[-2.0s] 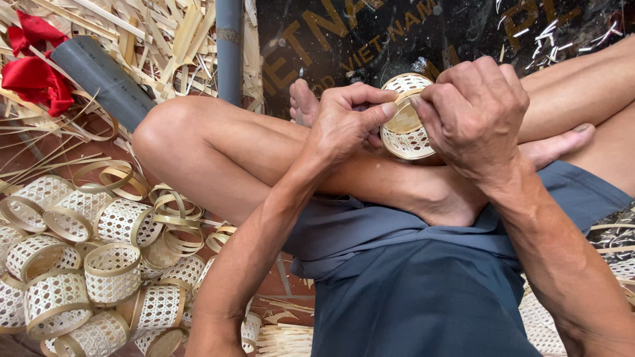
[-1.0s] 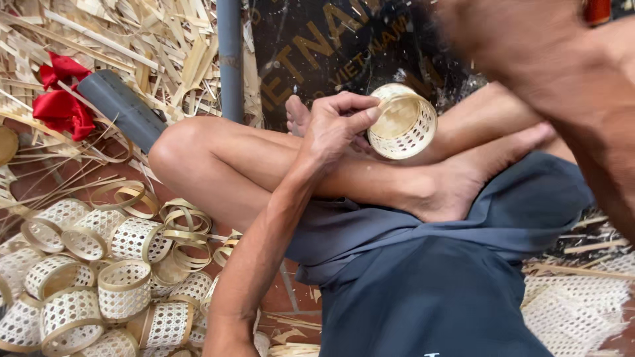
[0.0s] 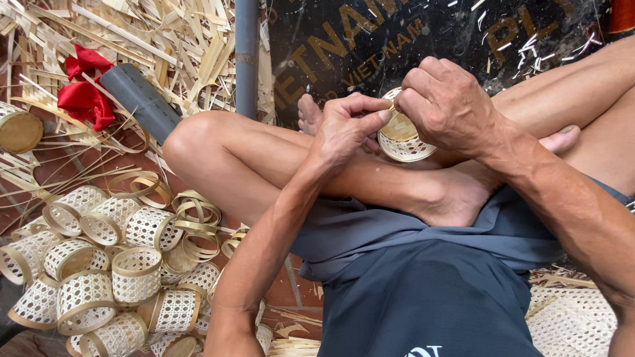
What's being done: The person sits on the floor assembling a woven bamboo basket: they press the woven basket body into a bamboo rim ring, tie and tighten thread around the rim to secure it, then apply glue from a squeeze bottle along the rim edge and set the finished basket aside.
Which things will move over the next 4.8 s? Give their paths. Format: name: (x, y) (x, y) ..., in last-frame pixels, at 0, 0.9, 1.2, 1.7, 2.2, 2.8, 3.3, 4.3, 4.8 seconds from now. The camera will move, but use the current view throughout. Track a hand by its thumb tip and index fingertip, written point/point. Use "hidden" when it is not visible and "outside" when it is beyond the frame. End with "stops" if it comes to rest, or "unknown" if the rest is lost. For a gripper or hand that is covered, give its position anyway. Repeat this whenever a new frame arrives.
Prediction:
woven bamboo basket: (406, 127) (411, 125) (414, 121) (416, 122) (412, 119) (413, 114) (440, 86) (434, 108) (432, 107)
left hand: (388, 111)/(391, 106) (388, 105)/(390, 103) (383, 112)/(384, 99) (401, 101)/(399, 81) (381, 110)/(371, 83) (388, 150)/(390, 137) (405, 107)/(400, 83) (418, 84)/(406, 89) (418, 88)/(406, 84)
right hand: (407, 109)/(412, 105) (403, 100)/(398, 96) (431, 88)/(421, 80) (418, 94)/(421, 86) (455, 83)/(456, 69) (411, 150)/(413, 140) (418, 117)/(416, 101) (441, 77)/(460, 82) (438, 74)/(459, 80)

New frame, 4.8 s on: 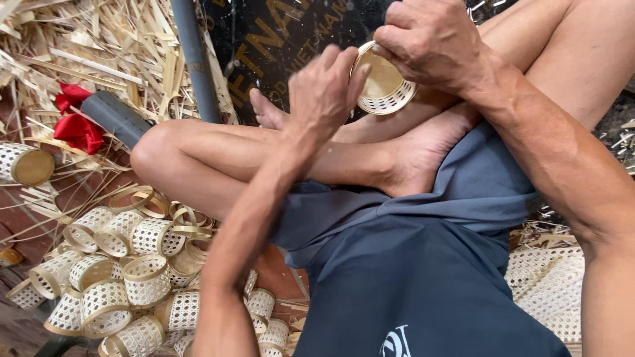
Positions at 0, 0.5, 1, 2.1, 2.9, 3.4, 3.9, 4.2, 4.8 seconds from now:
woven bamboo basket: (383, 79) (373, 82) (374, 82) (375, 91) (376, 91) (369, 91) (372, 98) (372, 101) (373, 93)
left hand: (365, 63)/(353, 62) (356, 55)/(348, 56) (359, 52)/(351, 59) (360, 72)/(364, 52) (358, 72)/(360, 55) (348, 77)/(348, 67) (355, 92)/(353, 91) (363, 101)/(356, 104) (348, 101)/(342, 90)
right hand: (381, 45)/(402, 47) (383, 53)/(377, 44) (384, 55)/(380, 48) (384, 67)/(383, 57) (384, 64)/(377, 54) (395, 65)/(393, 57) (371, 85)/(375, 74) (373, 100)/(377, 88) (403, 76)/(406, 67)

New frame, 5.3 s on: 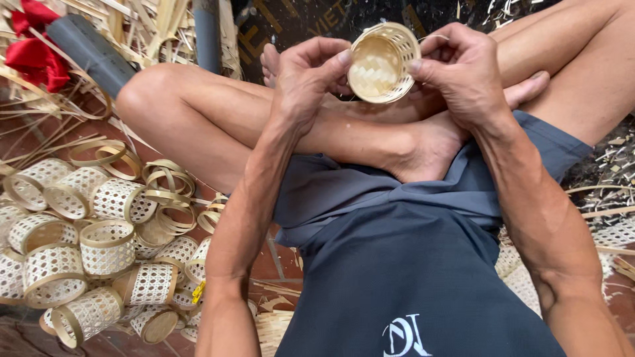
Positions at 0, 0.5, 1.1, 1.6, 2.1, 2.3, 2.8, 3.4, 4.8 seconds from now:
woven bamboo basket: (384, 63) (380, 86) (397, 90) (414, 108) (396, 202) (392, 234) (381, 225) (383, 201) (384, 207)
left hand: (349, 58)/(351, 48) (386, 110)/(369, 32) (407, 127)/(371, 36) (412, 137)/(401, 69) (356, 231)/(408, 171) (348, 248)/(405, 202) (336, 237)/(396, 192) (346, 207)/(386, 158) (359, 206)/(390, 168)
right hand: (413, 62)/(420, 49) (435, 65)/(435, 57) (433, 95)/(444, 94) (435, 133)/(450, 136) (407, 181)/(416, 166) (410, 219)/(410, 204) (420, 216)/(408, 198) (409, 173)/(415, 162) (396, 176)/(397, 155)

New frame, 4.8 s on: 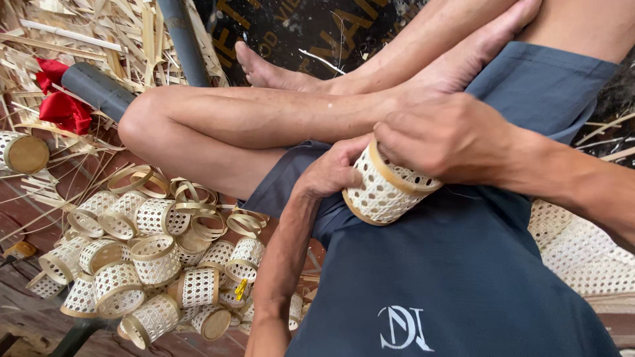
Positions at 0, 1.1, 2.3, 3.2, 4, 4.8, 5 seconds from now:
woven bamboo basket: (389, 180) (406, 160) (377, 136) (409, 95) (453, 85) (380, 78) (356, 80)
left hand: (364, 184)/(396, 139) (406, 204)/(404, 115) (397, 149)/(326, 107) (369, 153)/(333, 63) (380, 122)/(374, 83) (319, 120)/(335, 57) (302, 100)/(326, 44)
right hand: (390, 146)/(386, 124) (409, 171)/(394, 163) (454, 135)/(444, 118) (471, 65)/(468, 56) (478, 44)/(444, 42) (418, 45)/(414, 32) (407, 36)/(401, 26)

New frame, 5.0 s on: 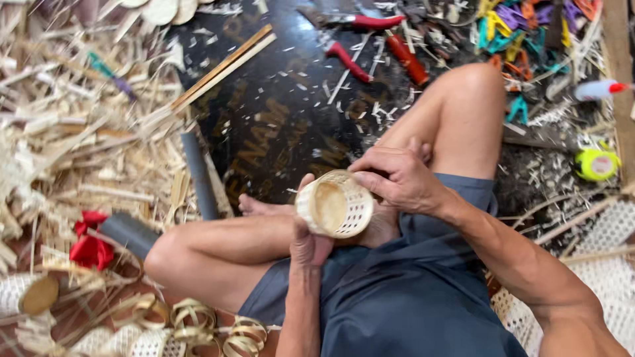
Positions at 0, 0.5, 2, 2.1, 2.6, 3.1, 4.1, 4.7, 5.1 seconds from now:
woven bamboo basket: (334, 204) (309, 185) (376, 268) (376, 270) (372, 255) (336, 246) (344, 219) (350, 216) (351, 215)
glue squeeze bottle with red cap: (597, 90) (597, 90) (495, 228) (494, 230) (472, 227) (475, 207) (476, 243) (436, 251) (442, 248)
left hand: (295, 223)/(309, 180) (270, 196)/(313, 169) (352, 323)/(322, 225) (356, 325)/(323, 229) (354, 311)/(326, 228) (343, 304)/(282, 238) (301, 271)/(311, 197) (311, 265)/(319, 200) (318, 267)/(322, 203)
right hand: (364, 175)/(359, 169) (580, 83)/(631, 75) (493, 235)/(500, 198) (493, 234)/(495, 196) (473, 234)/(473, 196) (487, 220)/(486, 178) (472, 272)/(458, 223) (445, 263)/(440, 220) (447, 257)/(447, 216)

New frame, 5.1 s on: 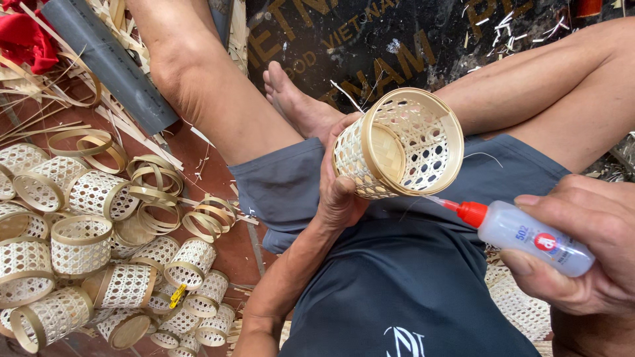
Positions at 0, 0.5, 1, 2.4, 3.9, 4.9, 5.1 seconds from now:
woven bamboo basket: (399, 145) (403, 147) (404, 154) (400, 195) (405, 213) (395, 204) (391, 202)
glue squeeze bottle with red cap: (530, 237) (524, 236) (533, 241) (576, 212) hidden hidden (439, 190)
left hand: (343, 190)/(359, 114) (362, 196)/(356, 117) (366, 194)/(362, 116) (342, 191)/(378, 119) (334, 164)/(398, 148) (337, 148)/(392, 153) (337, 146)/(396, 155)
right hand: (500, 240)/(536, 200) (493, 243)/(532, 200) (503, 238)/(534, 202) (565, 215)/(579, 184) (472, 257)/(446, 203) (467, 234)/(451, 202) (460, 225)/(451, 189)

